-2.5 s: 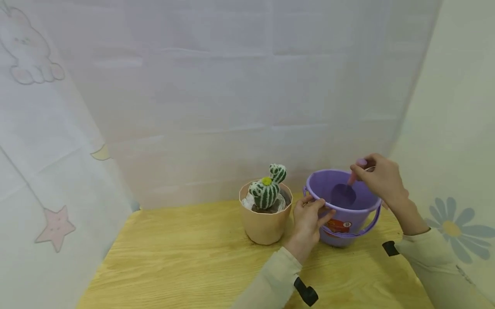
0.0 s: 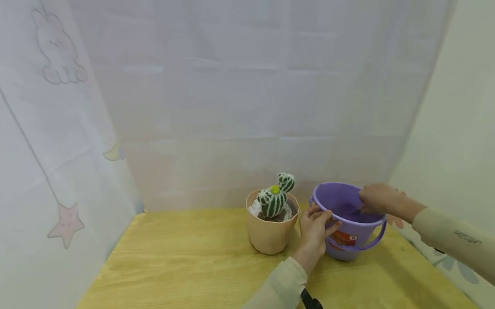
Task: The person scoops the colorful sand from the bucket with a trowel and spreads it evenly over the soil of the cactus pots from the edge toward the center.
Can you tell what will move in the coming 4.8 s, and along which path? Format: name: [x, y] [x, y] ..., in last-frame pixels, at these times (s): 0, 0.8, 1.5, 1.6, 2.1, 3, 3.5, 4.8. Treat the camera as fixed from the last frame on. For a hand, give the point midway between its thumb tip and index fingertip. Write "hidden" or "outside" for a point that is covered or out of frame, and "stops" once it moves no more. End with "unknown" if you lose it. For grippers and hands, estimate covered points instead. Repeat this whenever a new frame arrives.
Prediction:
purple trowel with pink handle: hidden [354, 212] [348, 210] [347, 210] [347, 208] [351, 204] stops

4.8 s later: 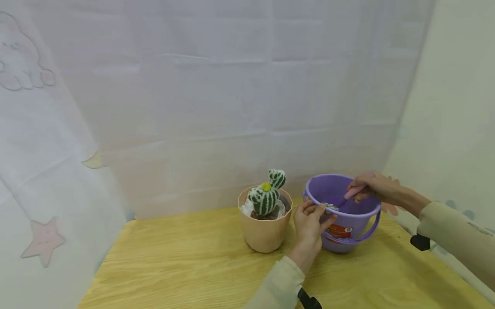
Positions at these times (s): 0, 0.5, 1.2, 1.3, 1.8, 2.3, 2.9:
purple trowel with pink handle: [346, 197] [351, 199] [354, 198] [354, 197] [365, 197] [369, 199] [370, 201]
right hand: [344, 188] [351, 191] [359, 191] [361, 191] [375, 190] [380, 191] [379, 193]

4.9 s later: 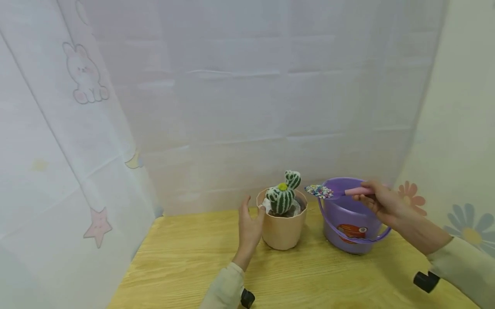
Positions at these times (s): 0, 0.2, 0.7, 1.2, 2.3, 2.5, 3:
purple trowel with pink handle: hidden [338, 192] [330, 190] [325, 191] [315, 189] [312, 189] [304, 186]

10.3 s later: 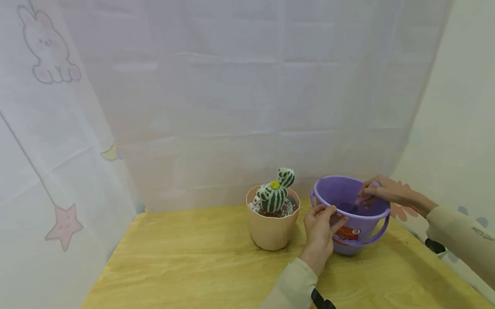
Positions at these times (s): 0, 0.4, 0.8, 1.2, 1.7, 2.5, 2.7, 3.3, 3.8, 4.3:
right hand: [353, 196] [354, 195] [355, 195] [355, 194] [356, 193] [357, 194] [358, 193] [361, 190] [366, 193] [369, 195]

